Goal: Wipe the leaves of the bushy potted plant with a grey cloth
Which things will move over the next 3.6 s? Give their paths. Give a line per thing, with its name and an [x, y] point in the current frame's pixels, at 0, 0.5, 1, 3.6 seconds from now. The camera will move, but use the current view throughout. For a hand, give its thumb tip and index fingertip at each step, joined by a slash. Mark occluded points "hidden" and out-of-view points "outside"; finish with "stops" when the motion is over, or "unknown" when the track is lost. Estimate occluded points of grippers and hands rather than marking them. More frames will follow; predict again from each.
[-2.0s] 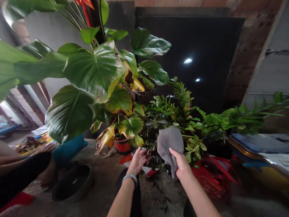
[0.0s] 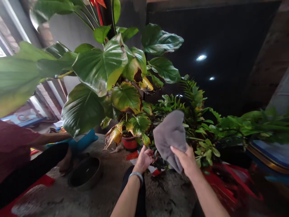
grey cloth: [171, 138] [177, 136] [194, 132] [161, 139]
right hand: [172, 150]/[172, 145] [177, 147]/[178, 144] [186, 139]/[188, 136] [168, 149]/[164, 138]

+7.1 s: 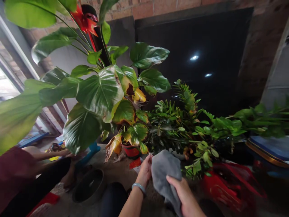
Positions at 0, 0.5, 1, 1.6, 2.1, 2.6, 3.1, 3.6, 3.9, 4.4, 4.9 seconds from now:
grey cloth: [166, 175] [154, 169] [155, 159] [155, 171] [156, 163] [160, 163] [166, 153] [180, 145] [182, 167] [176, 176] [168, 177]
left hand: [151, 156]/[152, 158] [148, 160]/[150, 159] [145, 157]/[152, 157] [142, 157]/[150, 157] [143, 155]/[152, 155] [142, 154]/[151, 160] [141, 153]/[151, 157] [142, 154]/[151, 158] [142, 154]/[151, 159] [145, 155]/[152, 161] [147, 155]/[154, 161]
right hand: [167, 172]/[167, 170] [159, 174]/[155, 164] [159, 164]/[155, 155] [162, 175]/[157, 166] [162, 169]/[157, 158] [164, 170]/[161, 161] [168, 158]/[168, 154] [180, 148]/[180, 149] [183, 166]/[183, 166] [177, 172]/[176, 173] [169, 175]/[168, 176]

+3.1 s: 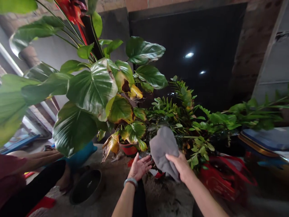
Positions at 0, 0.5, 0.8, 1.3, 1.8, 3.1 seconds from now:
grey cloth: [165, 150] [178, 141] [181, 164] [175, 173] [167, 174] [173, 153]
right hand: [167, 155]/[166, 152] [178, 145]/[178, 146] [182, 162]/[182, 162] [176, 168]/[174, 170] [168, 172]/[167, 173] [173, 158]/[175, 156]

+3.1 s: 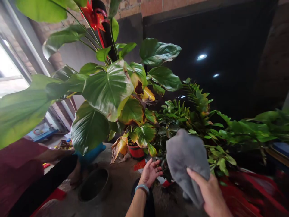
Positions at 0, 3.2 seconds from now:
grey cloth: [187, 163] [170, 152]
right hand: [187, 168]/[190, 166] [176, 163]/[174, 152]

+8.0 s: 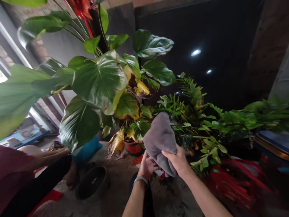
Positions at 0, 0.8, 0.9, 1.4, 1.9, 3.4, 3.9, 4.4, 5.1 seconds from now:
grey cloth: [160, 142] [162, 169] [163, 147] [174, 147] [183, 156] hidden [162, 179] [161, 179] [167, 142]
right hand: [165, 155]/[164, 148] [172, 175]/[166, 163] [169, 156]/[166, 148] [177, 155]/[175, 146] [187, 163]/[187, 155] unknown

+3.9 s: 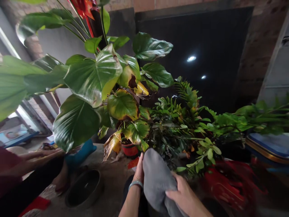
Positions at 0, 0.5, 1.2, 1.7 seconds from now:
grey cloth: [159, 181] [158, 182] [165, 143] [177, 147]
right hand: [170, 188]/[164, 172] [171, 188]/[162, 173] [173, 154]/[169, 143] [181, 155]/[180, 147]

